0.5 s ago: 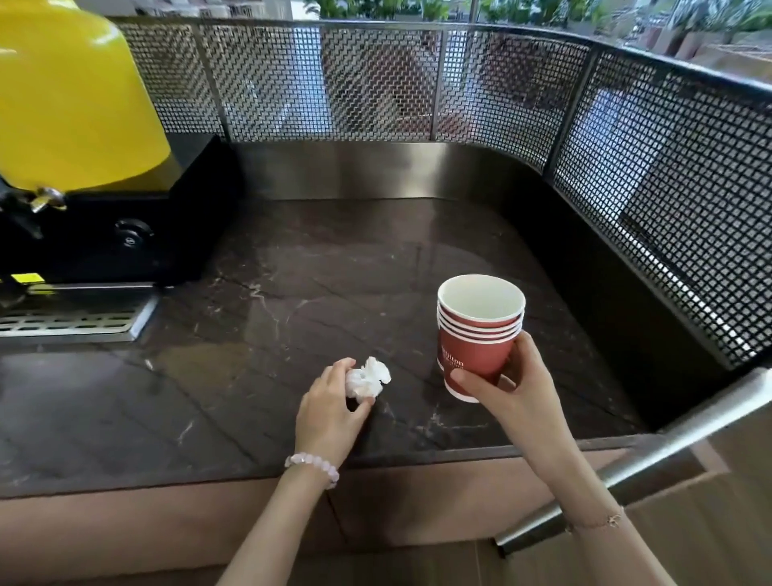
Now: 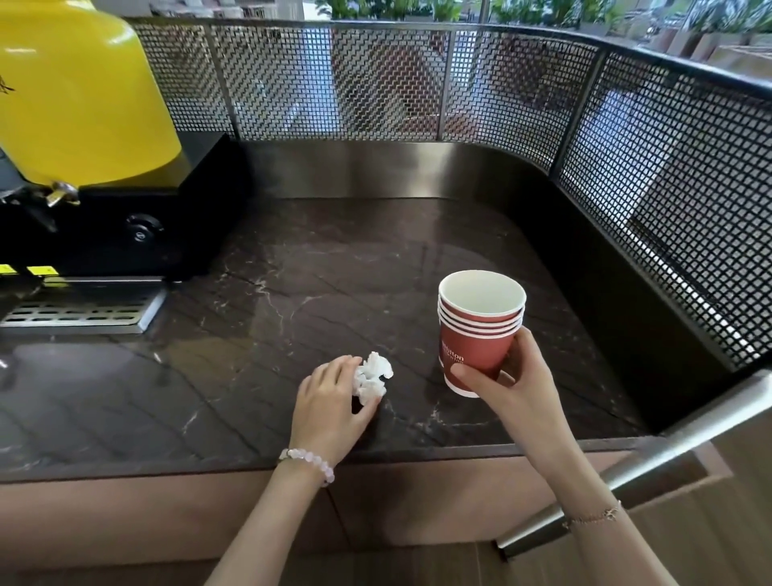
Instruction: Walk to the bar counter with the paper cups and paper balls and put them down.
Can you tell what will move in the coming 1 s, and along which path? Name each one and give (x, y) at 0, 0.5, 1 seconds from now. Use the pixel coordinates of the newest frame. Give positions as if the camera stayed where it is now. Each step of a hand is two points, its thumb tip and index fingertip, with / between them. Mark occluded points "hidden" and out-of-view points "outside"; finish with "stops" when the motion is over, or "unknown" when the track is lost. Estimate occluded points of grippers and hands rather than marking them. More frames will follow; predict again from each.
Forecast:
stack of red paper cups: (480, 326) (519, 288) (498, 255)
crumpled white paper ball: (370, 378) (393, 371) (393, 371)
left hand: (377, 392)/(359, 366) (392, 353)/(371, 323) (408, 323)/(384, 289)
right hand: (453, 374)/(479, 324) (485, 329)/(512, 285) (473, 299)/(497, 258)

